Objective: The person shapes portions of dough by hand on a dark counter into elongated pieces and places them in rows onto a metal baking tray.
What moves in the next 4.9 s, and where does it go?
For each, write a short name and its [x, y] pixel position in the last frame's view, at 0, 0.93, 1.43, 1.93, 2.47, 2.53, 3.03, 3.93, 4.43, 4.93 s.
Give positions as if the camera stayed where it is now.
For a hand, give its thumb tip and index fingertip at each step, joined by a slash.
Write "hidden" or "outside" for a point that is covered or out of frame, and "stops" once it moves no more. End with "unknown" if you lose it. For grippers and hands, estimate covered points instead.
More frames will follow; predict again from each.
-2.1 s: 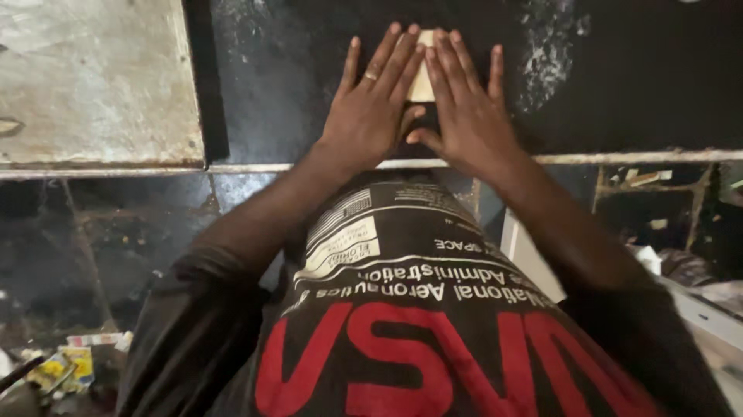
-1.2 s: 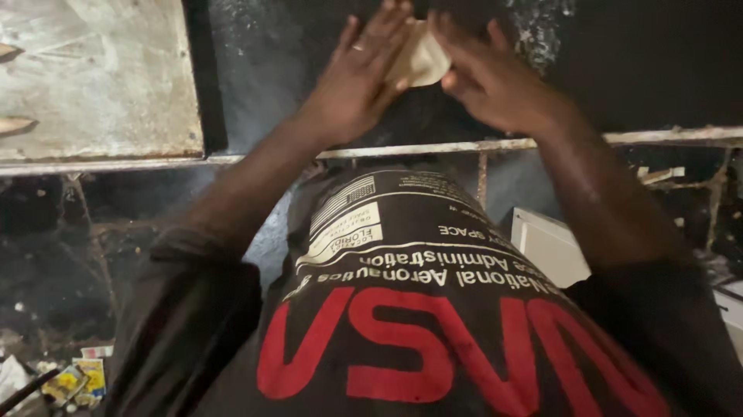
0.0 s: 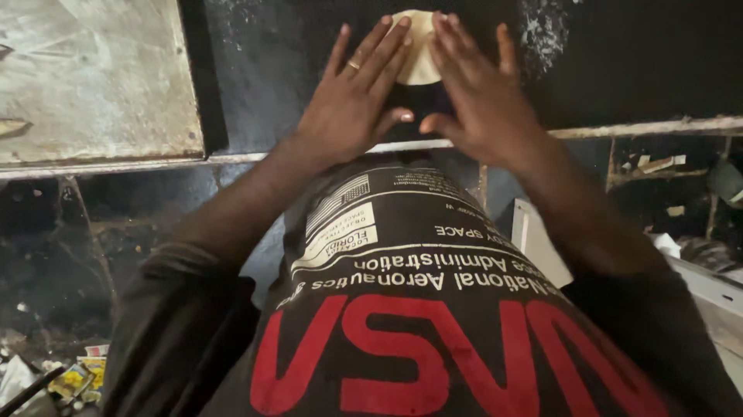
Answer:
pale dough piece: [418, 47] [410, 42] [419, 30] [416, 28] [422, 35] [423, 29] [416, 31] [416, 23] [412, 26] [416, 17]
left hand: [410, 115]/[406, 39] [407, 122]/[404, 37] [405, 98]/[405, 39] [394, 33]/[405, 6] [390, 22]/outside [397, 23]/outside [403, 75]/[409, 34] [401, 69]/[400, 9] [405, 79]/[403, 23] [397, 82]/[405, 24]
right hand: [418, 127]/[434, 40] [415, 117]/[422, 31] [429, 101]/[431, 39] [442, 17]/outside [435, 6]/outside [434, 6]/outside [442, 60]/[421, 30] [446, 43]/[425, 10] [452, 51]/[428, 23] [425, 59]/[418, 25]

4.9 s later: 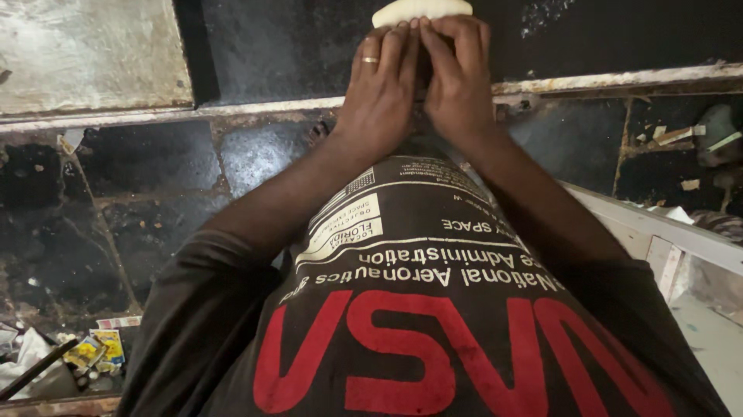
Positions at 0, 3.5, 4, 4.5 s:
pale dough piece: [421, 13] hidden hidden outside

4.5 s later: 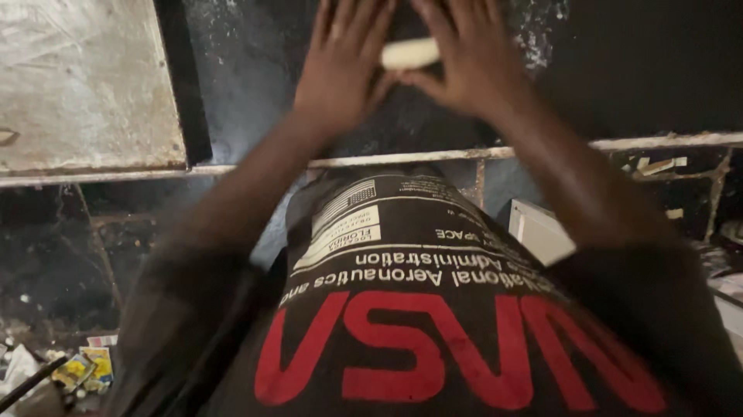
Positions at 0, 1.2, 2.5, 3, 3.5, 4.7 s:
pale dough piece: [410, 53] [388, 24] outside outside [397, 9] [394, 64]
left hand: [396, 64]/[383, 14] [393, 55]/outside outside unknown

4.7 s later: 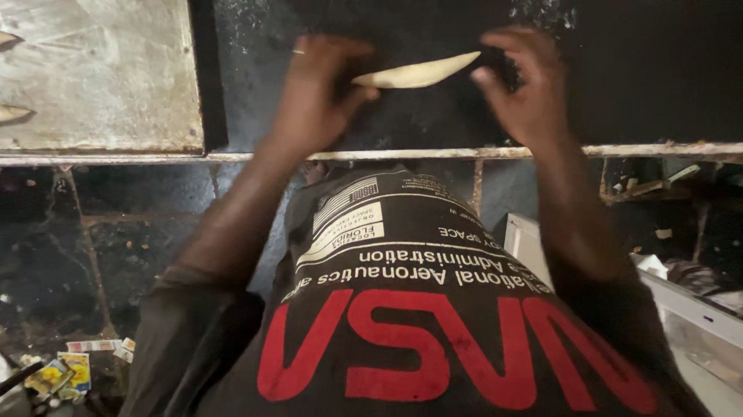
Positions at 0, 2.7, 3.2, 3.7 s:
pale dough piece: [418, 73] [425, 70] [427, 67] [443, 56]
left hand: [366, 93]/[359, 52] [417, 84]/[417, 22] [408, 91]/[412, 27] [444, 75]/[445, 45]
right hand: [480, 75]/[492, 43] [420, 92]/[433, 29] [426, 92]/[441, 24] [510, 69]/[515, 47]

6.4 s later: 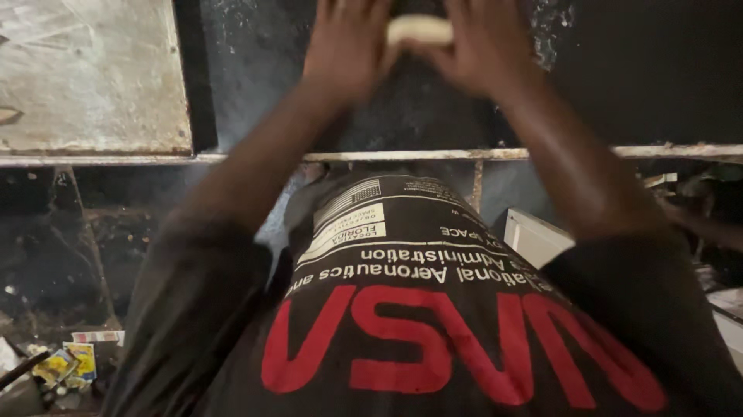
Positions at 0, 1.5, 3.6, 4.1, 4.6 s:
pale dough piece: [419, 30] [402, 14] outside outside [373, 58]
left hand: [401, 39]/[390, 11] [420, 47]/outside unknown

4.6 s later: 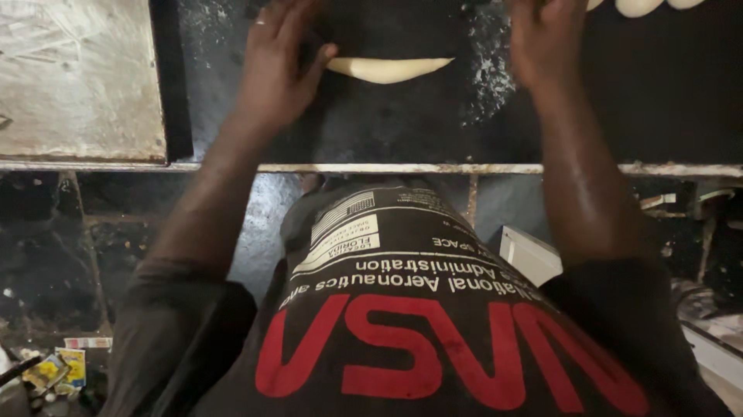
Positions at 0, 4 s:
pale dough piece: [384, 71] outside
left hand: [337, 58]/[326, 3] outside

